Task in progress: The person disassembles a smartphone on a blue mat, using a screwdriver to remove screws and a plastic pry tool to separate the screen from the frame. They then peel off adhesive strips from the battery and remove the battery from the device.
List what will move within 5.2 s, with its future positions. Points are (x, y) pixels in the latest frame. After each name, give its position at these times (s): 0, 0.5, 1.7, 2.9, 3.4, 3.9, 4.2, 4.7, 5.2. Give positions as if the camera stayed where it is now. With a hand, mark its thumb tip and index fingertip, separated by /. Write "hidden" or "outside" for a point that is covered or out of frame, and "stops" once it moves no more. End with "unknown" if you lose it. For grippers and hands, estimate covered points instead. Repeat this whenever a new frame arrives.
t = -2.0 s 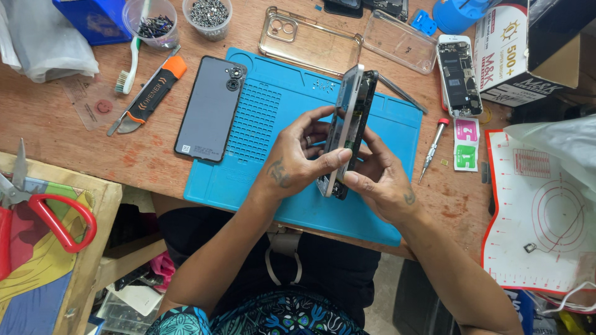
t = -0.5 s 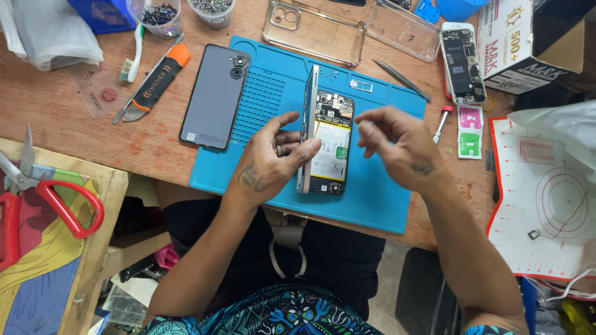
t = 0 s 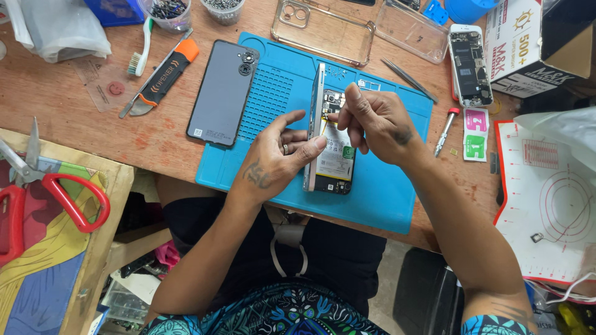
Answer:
black opened smartphone body: (335, 142) (335, 142) (335, 142) (335, 142) (335, 142) (338, 146) (341, 142) (348, 140) (349, 140)
silver phone midframe: (315, 127) (313, 127) (264, 112) (257, 102) stops
left hand: (321, 143)/(300, 115) (320, 142)/(298, 115) (251, 108)/(272, 105) (241, 80)/(234, 80) (310, 141)/(299, 121) (319, 142)/(297, 112) (331, 132)/(305, 103) (336, 142)/(326, 113) (338, 145)/(329, 114)
right hand: (355, 90)/(345, 129) (358, 70)/(341, 113) (367, 110)/(358, 125) (351, 123)/(355, 120) (364, 131)/(366, 122) (363, 160)/(361, 125) (363, 152)/(360, 127) (359, 133)/(362, 125) (360, 134)/(364, 128)

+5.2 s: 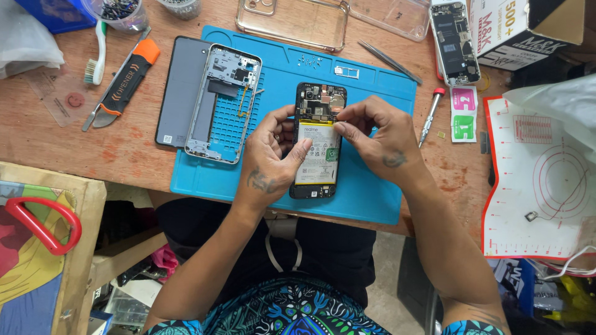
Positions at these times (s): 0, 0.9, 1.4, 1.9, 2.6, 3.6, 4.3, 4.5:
black opened smartphone body: (317, 140) (319, 142) (315, 142) (316, 144) (316, 147) (308, 143) stops
left hand: (313, 141)/(302, 109) (314, 144)/(304, 110) (313, 140)/(301, 107) (313, 143)/(300, 112) (307, 148)/(293, 116) (316, 150)/(311, 119) (316, 155)/(321, 125) (319, 160)/(322, 129)
right hand: (338, 127)/(342, 120) (335, 128)/(342, 120) outside outside (329, 164)/(341, 147) (329, 156)/(334, 154) (319, 162)/(330, 147) (327, 152)/(333, 148)

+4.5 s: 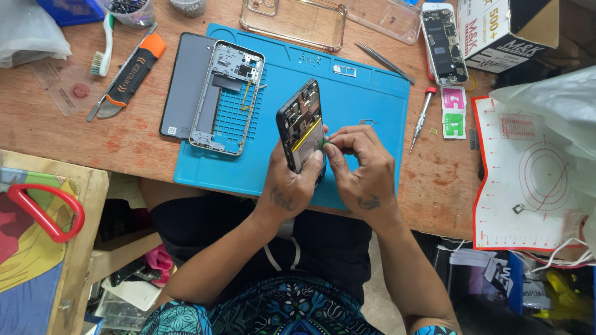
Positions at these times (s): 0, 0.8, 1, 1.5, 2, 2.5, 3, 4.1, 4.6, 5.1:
black opened smartphone body: (304, 135) (285, 126) (294, 125) (290, 127) (288, 126) (296, 129) (293, 132) (299, 133) (311, 134) (315, 134)
white phone battery with yellow edges: (308, 145) (297, 139) (305, 139) (298, 143) (296, 141) (309, 149) (304, 149) (306, 150) (315, 150) (317, 146)
left hand: (318, 153)/(321, 123) (304, 146)/(299, 98) (313, 149)/(305, 102) (302, 141)/(315, 99) (296, 140)/(311, 99) (302, 164)/(327, 96) (297, 159)/(318, 98) (298, 150)/(320, 87) (316, 135)/(334, 102) (341, 144)/(341, 97)
right hand: (326, 145)/(331, 142) (325, 153)/(329, 139) (323, 148)/(327, 140) (329, 148)/(330, 146) (326, 150)/(326, 146) (335, 147)/(326, 142) (333, 151)/(335, 138) (333, 145)/(338, 143) (326, 155)/(341, 142) (333, 148)/(351, 158)

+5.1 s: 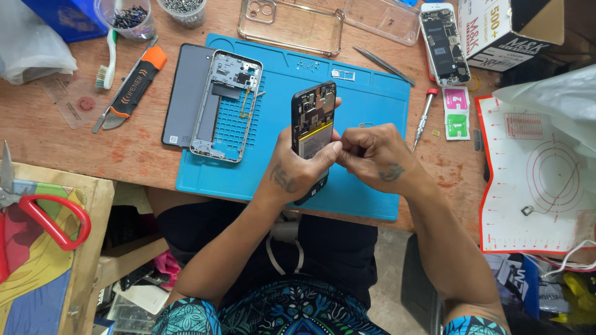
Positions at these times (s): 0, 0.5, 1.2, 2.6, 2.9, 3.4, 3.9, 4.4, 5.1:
black opened smartphone body: (313, 140) (312, 144) (311, 135) (285, 128) (137, 127) (167, 154) (229, 156) (292, 148) (305, 148)
white phone battery with yellow edges: (316, 151) (314, 157) (318, 166) (388, 111) (336, 120) (289, 108) (273, 109) (261, 108) (261, 108)
left hand: (338, 149)/(337, 102) (339, 159)/(341, 111) (324, 147)/(337, 110) (280, 160)/(265, 79) (75, 176)/(128, 78) (94, 169)/(173, 106) (171, 144)/(240, 105) (250, 118)/(308, 104) (275, 121)/(318, 105)
right hand: (332, 152)/(350, 162) (333, 161)/(353, 170) (345, 171)/(351, 177) (375, 100)/(376, 96) (340, 122)/(335, 103) (295, 123)/(315, 69) (297, 139)/(298, 87) (343, 123)/(337, 118) (325, 136)/(329, 133)

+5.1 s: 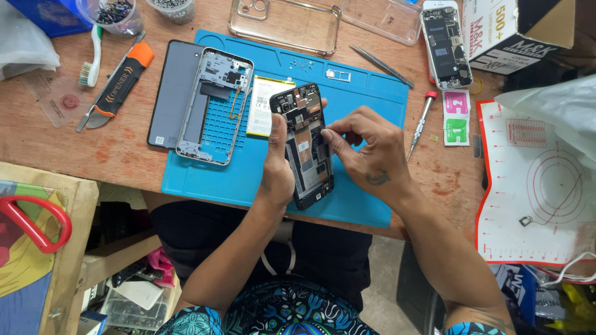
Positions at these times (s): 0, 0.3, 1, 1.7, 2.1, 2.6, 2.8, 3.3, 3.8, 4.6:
black opened smartphone body: (303, 146) (304, 148) (302, 151) (296, 142) (294, 144) (292, 140) (284, 136) (286, 136) (285, 137) (295, 142)
left hand: (273, 118)/(317, 102) (275, 119)/(314, 107) (272, 119)/(319, 107) (263, 107)/(308, 95) (261, 109)/(311, 101) (256, 108)/(305, 94) (243, 113)/(296, 90) (251, 125)/(295, 91) (273, 127)/(296, 91) (273, 125)/(318, 99)
right hand: (324, 135)/(328, 132) (323, 138)/(329, 136) (317, 154)/(323, 148) (319, 150)/(323, 148) (326, 148)/(325, 147) (327, 145)/(326, 137) (336, 140)/(336, 123) (319, 155)/(329, 155) (315, 160)/(324, 157) (330, 170)/(329, 170)

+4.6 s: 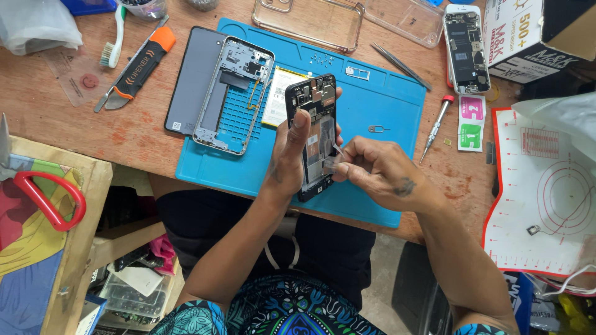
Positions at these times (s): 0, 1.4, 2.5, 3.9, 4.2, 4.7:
black opened smartphone body: (313, 137) (307, 132) (299, 127) (308, 127) (321, 132) (320, 136)
left hand: (294, 118)/(337, 95) (286, 115)/(322, 89) (273, 114)/(313, 80) (265, 105)/(321, 101) (275, 104)/(320, 102) (319, 135)/(321, 110)
right hand: (344, 168)/(342, 168) (330, 141)/(334, 141) (320, 154)/(331, 130) (304, 210)/(315, 163) (308, 199)/(318, 146) (373, 133)/(379, 121)

